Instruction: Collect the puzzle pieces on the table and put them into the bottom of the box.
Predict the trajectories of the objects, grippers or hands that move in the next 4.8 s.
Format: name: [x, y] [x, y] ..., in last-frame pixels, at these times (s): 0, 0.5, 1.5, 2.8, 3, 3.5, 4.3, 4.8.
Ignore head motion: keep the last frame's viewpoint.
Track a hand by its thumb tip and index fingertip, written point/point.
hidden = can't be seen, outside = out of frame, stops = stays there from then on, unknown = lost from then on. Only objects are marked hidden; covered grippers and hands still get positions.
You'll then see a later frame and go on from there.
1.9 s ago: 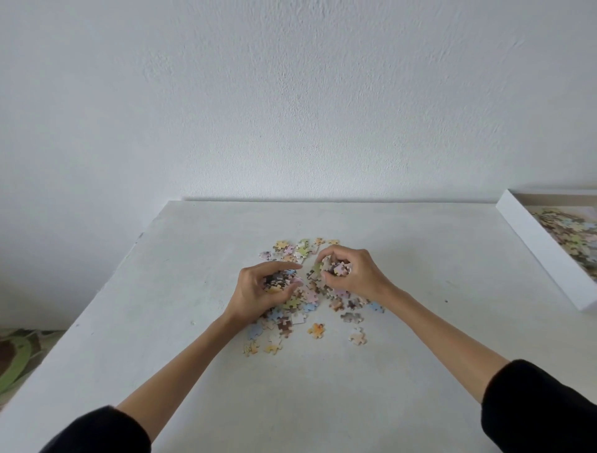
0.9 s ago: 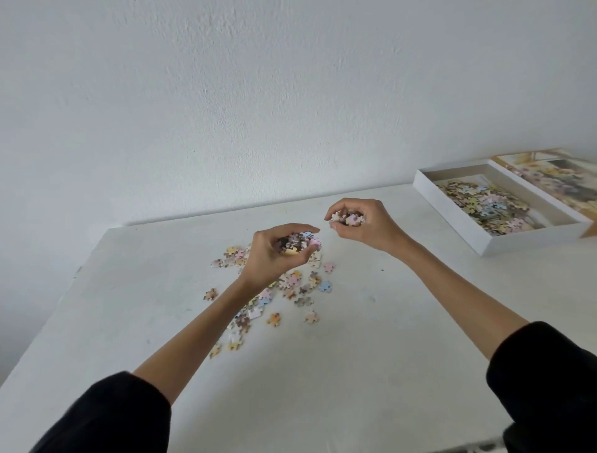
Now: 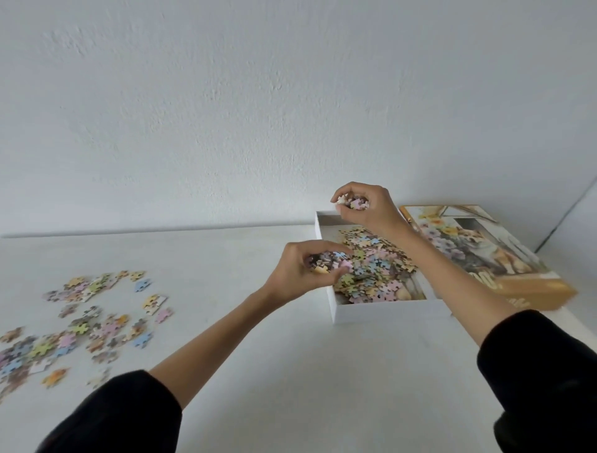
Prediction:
handful of puzzle pieces: [329, 262] [363, 273] hidden hidden hidden hidden hidden hidden
handful of puzzle pieces: [353, 202] [376, 231] hidden hidden hidden hidden hidden hidden
left hand: [349, 267]/[350, 252] [382, 275]/[377, 266] [359, 250]/[354, 232] [369, 258]/[358, 235] [358, 250]/[348, 230] [363, 249]/[356, 231] [283, 275]/[291, 270] [100, 327]/[107, 309]
right hand: [335, 208]/[332, 205] [365, 228]/[363, 230] [369, 239]/[360, 230] [379, 251]/[372, 231] [383, 251]/[376, 234] [380, 243]/[374, 233] [289, 223]/[278, 214] [146, 281]/[141, 270]

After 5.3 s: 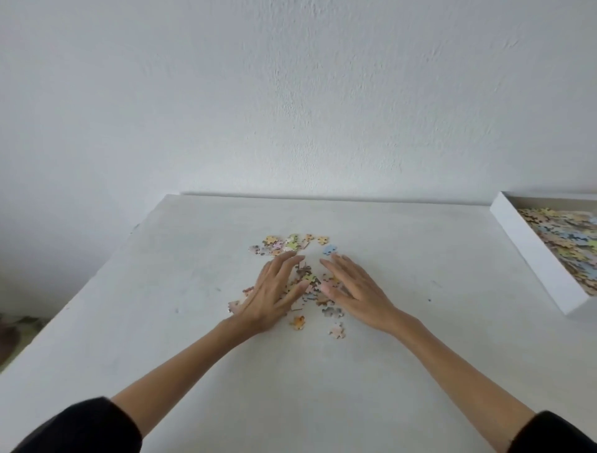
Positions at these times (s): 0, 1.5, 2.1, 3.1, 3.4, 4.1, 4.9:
handful of puzzle pieces: hidden [274, 268] [279, 272] [273, 273] [270, 267] [296, 253] [528, 254]
handful of puzzle pieces: hidden [316, 274] [317, 278] [311, 273] [313, 265] [358, 228] [580, 221]
left hand: [308, 280]/[304, 258] [281, 241]/[285, 229] [281, 317]/[281, 244] [281, 273]/[279, 268] [279, 269]/[287, 263] [312, 254]/[317, 251] [545, 261]/[554, 259]
right hand: [321, 288]/[320, 257] [289, 246]/[286, 227] [313, 323]/[313, 250] [304, 281]/[306, 265] [304, 272]/[293, 262] [343, 232]/[334, 229] [555, 222]/[544, 219]

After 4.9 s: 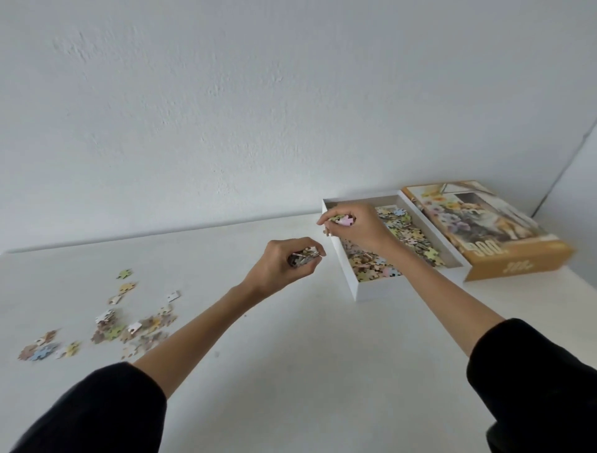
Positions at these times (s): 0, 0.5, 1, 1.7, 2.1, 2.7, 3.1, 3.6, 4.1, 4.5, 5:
handful of puzzle pieces: [303, 257] [379, 242] hidden hidden hidden hidden hidden hidden hidden hidden hidden
handful of puzzle pieces: [342, 220] [399, 213] hidden hidden hidden hidden hidden hidden hidden hidden hidden
left hand: [317, 259]/[321, 257] [396, 244]/[395, 238] [383, 251]/[371, 232] [369, 223]/[346, 214] [359, 217]/[344, 213] [357, 215]/[355, 217] [296, 254]/[303, 252] [121, 310]/[131, 306] [91, 330]/[91, 298] [115, 276]/[137, 265] [91, 393]/[104, 306]
right hand: [327, 224]/[320, 222] [387, 215]/[379, 214] [383, 222]/[379, 222] [397, 220]/[388, 212] [387, 227]/[379, 220] [376, 207]/[363, 197] [301, 211]/[286, 204] [174, 275]/[159, 268] [111, 360]/[138, 296] [114, 338]/[142, 292] [120, 372]/[149, 298]

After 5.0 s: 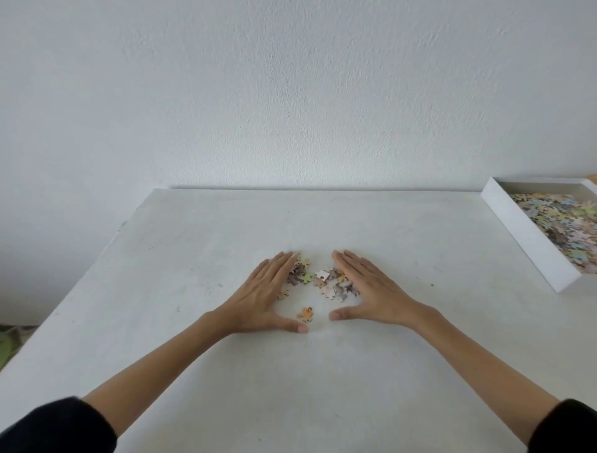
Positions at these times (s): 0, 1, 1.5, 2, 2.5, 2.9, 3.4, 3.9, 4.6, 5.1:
handful of puzzle pieces: [297, 271] [286, 272] [286, 272] [287, 275] [289, 274] [325, 246] [450, 231] [583, 227] hidden hidden
handful of puzzle pieces: [336, 283] [327, 270] [327, 273] [327, 268] [341, 254] [381, 225] [511, 205] outside hidden hidden
left hand: [307, 328]/[298, 252] [303, 281]/[304, 255] [300, 281]/[297, 265] [299, 281]/[290, 271] [299, 274]/[295, 271] [340, 246]/[334, 243] [469, 233]/[461, 231] outside outside outside/[586, 237]
right hand: [329, 315]/[332, 251] [314, 279]/[311, 259] [315, 279]/[322, 267] [316, 268]/[307, 265] [326, 255]/[317, 255] [359, 226]/[352, 226] [484, 204]/[476, 202] outside/[590, 191] [592, 201]/[580, 203] [553, 191]/[541, 194]

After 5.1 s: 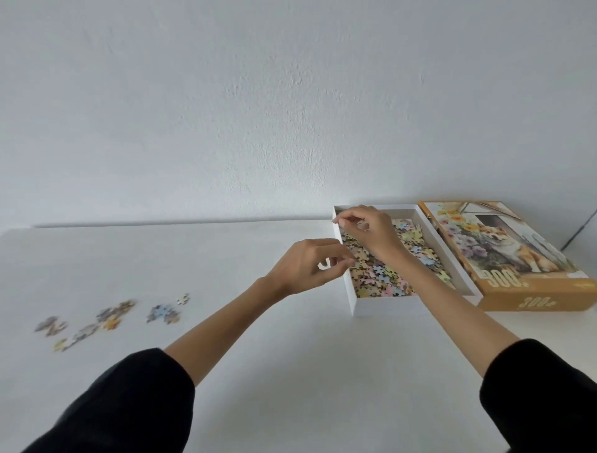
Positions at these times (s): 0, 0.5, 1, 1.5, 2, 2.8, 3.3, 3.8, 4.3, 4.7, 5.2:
small bunch of puzzle pieces: [51, 326] [51, 326] [51, 326] [51, 326] [44, 320] [20, 326] [33, 317] [41, 313] [32, 321] [62, 313] [96, 304]
small bunch of puzzle pieces: [164, 313] [164, 313] [164, 313] [164, 313] [164, 313] [167, 311] [164, 302] [162, 293] [162, 293] [152, 298] [167, 300]
left hand: [352, 258]/[351, 263] [187, 284]/[193, 287] [90, 313]/[102, 309] [39, 334]/[58, 317] [49, 333]/[44, 318] [39, 340]/[55, 322] [55, 332]/[36, 326] [62, 314]/[58, 317] [49, 308]/[53, 316] [72, 298]/[85, 298] [118, 310]/[124, 298]
right hand: [340, 221]/[334, 223] [205, 256]/[193, 257] [162, 303]/[164, 291] [175, 304]/[175, 293] [186, 286]/[182, 273] [153, 310]/[152, 298] [148, 306]/[153, 307] [152, 290]/[146, 298] [157, 285]/[154, 286] [138, 281]/[137, 273] [150, 284]/[139, 299]

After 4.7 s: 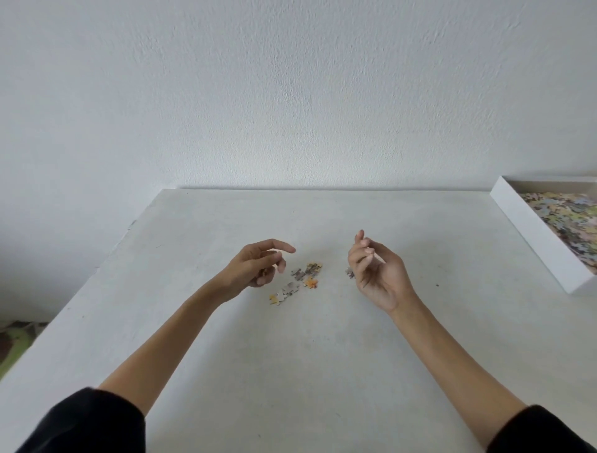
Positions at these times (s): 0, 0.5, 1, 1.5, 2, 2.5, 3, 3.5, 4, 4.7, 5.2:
small bunch of puzzle pieces: [270, 268] [291, 262] [296, 255] [286, 260] [282, 261] [279, 262] [276, 262] [277, 261] [282, 262] [269, 265] [274, 269]
small bunch of puzzle pieces: [375, 259] [375, 263] [375, 266] [369, 266] [362, 266] [355, 267] [354, 266] [352, 266] [351, 265] [327, 272] [339, 257]
left hand: [279, 254]/[293, 255] [315, 269]/[314, 258] [309, 257]/[314, 253] [299, 244]/[295, 256] [294, 243]/[295, 256] [304, 250]/[310, 260] [297, 276]/[303, 264] [300, 275]/[302, 267] [295, 270]/[285, 267] [297, 285]/[300, 272] [299, 293]/[299, 280]
right hand: [361, 241]/[358, 233] [351, 246]/[343, 260] [347, 277]/[348, 260] [347, 282]/[359, 271] [346, 257]/[344, 261] [340, 245]/[341, 262] [311, 271]/[311, 258] [316, 263]/[313, 260] [335, 242]/[341, 257] [303, 281]/[303, 267] [327, 260]/[324, 258]

